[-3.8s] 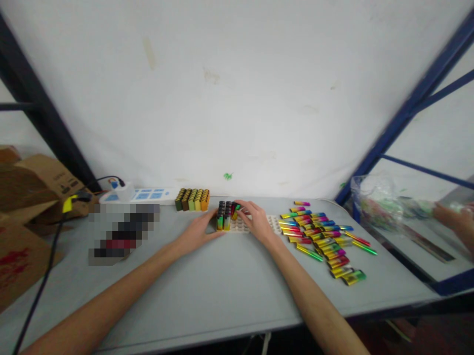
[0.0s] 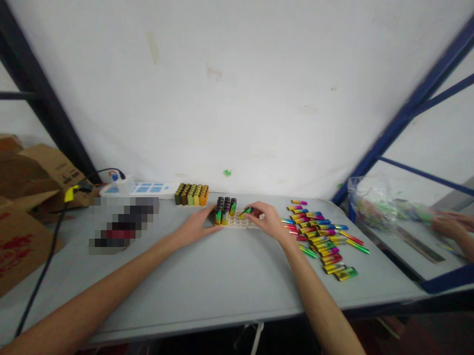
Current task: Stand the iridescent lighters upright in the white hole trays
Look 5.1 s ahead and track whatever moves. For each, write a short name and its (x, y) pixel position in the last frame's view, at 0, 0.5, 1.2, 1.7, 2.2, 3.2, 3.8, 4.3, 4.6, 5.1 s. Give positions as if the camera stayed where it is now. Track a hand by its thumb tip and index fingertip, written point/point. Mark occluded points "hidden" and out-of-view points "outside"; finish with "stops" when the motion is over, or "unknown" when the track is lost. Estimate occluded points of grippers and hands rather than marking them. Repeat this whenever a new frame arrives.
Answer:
green-gold iridescent lighter: (245, 213) (236, 214) (234, 212) (233, 214) (233, 212) (233, 212) (233, 212) (233, 212) hidden hidden
red-gold iridescent lighter: hidden hidden hidden hidden hidden (285, 217) (269, 201) (241, 218) (237, 216) (233, 215)
right hand: (245, 215)/(244, 212) (237, 214)/(236, 203) (233, 212)/(232, 200) (234, 211)/(234, 205) (263, 204)/(258, 199) (285, 221)/(284, 218) (271, 201)/(265, 199) (235, 220)/(237, 216) (235, 214)/(237, 212) (231, 217)/(235, 214)

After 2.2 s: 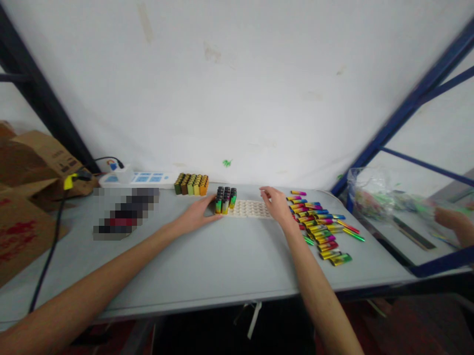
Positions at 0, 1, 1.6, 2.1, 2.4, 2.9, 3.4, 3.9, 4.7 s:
red-gold iridescent lighter: hidden (283, 207) (268, 190) (240, 207) (237, 205) (232, 204) stops
blue-gold iridescent lighter: hidden hidden hidden (281, 206) (281, 206) (281, 206) (281, 206) (272, 205) (255, 202)
right hand: (262, 193)/(258, 189) (283, 211)/(282, 207) (270, 191)/(264, 189) (234, 209)/(236, 205) (235, 203)/(237, 201) (231, 206)/(234, 203) (231, 206)/(237, 204) (270, 198)/(270, 197) (257, 199)/(256, 197)

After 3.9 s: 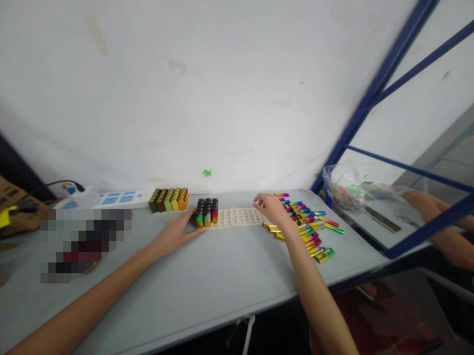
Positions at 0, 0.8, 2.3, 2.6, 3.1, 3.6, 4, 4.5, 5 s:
blue-gold iridescent lighter: (256, 211) (237, 211) (210, 219) (212, 214) (210, 220) (209, 219) (208, 220) (210, 219) (216, 222)
right hand: (254, 205)/(254, 203) (239, 208)/(240, 206) (217, 220)/(216, 214) (221, 210)/(217, 202) (212, 218)/(224, 217) (209, 218)/(220, 215) (208, 215)/(220, 215) (206, 220)/(216, 213) (247, 198)/(251, 204)

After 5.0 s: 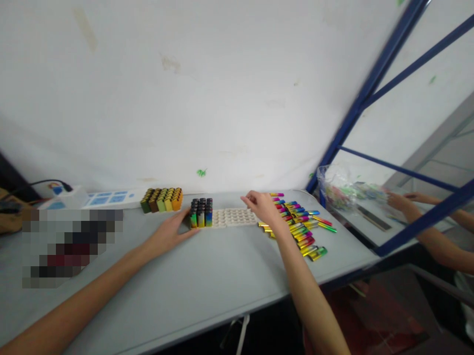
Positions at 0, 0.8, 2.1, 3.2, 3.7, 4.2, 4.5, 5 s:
white hole tray with lighters: (209, 220) (209, 220) (208, 222) (209, 233) stops
silver-gold iridescent lighter: hidden (296, 231) (239, 199) (218, 217) (224, 211) (220, 214) stops
left hand: (199, 228)/(195, 209) (200, 228)/(193, 210) (198, 231)/(192, 211) (198, 243)/(196, 218) stops
right hand: (241, 198)/(245, 204) (292, 240)/(289, 224) (235, 202)/(231, 191) (217, 221)/(219, 220) (222, 216)/(220, 204) (218, 219)/(216, 213) (220, 221)/(216, 217) (259, 211)/(255, 208)

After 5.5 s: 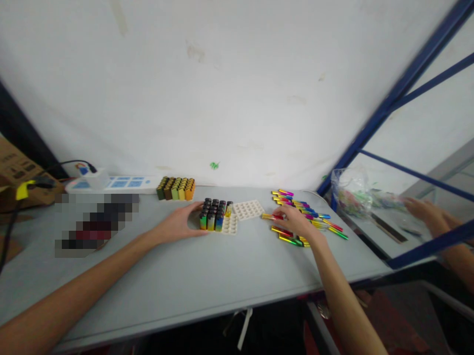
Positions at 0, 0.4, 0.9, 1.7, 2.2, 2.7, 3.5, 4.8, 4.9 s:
red-gold iridescent lighter: (271, 217) (242, 206) (230, 207) (236, 206) (230, 209) stops
green-gold iridescent lighter: hidden hidden hidden hidden hidden hidden hidden (271, 203) (261, 200)
right hand: (274, 220)/(273, 219) (245, 209)/(242, 197) (232, 210)/(234, 205) (233, 199)/(241, 196) (227, 209)/(230, 208) (233, 210)/(226, 203) (277, 206)/(275, 203) (270, 206)/(266, 206) (262, 201)/(258, 201)

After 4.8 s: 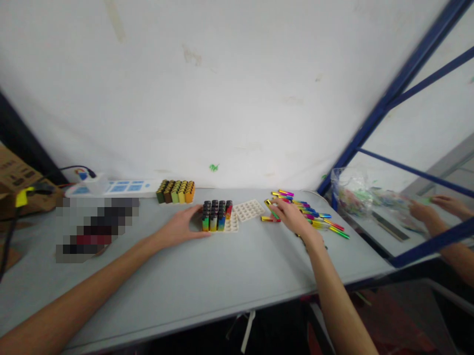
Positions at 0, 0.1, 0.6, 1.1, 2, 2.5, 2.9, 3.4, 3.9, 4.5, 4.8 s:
green-gold iridescent lighter: (271, 204) (261, 201) (237, 211) (230, 213) (229, 216) (229, 216) (229, 216) hidden hidden hidden hidden
red-gold iridescent lighter: (270, 219) (270, 219) (270, 219) (270, 219) (265, 217) (264, 216) (240, 214) (231, 217) stops
right hand: (270, 207)/(267, 207) (263, 202)/(259, 202) (233, 214)/(235, 210) (231, 213)/(232, 209) (243, 213)/(243, 209) (270, 219)/(270, 216) (239, 218)/(240, 212) (231, 215)/(232, 210) (233, 216)/(234, 211) (238, 214)/(235, 206) (290, 210)/(288, 210)

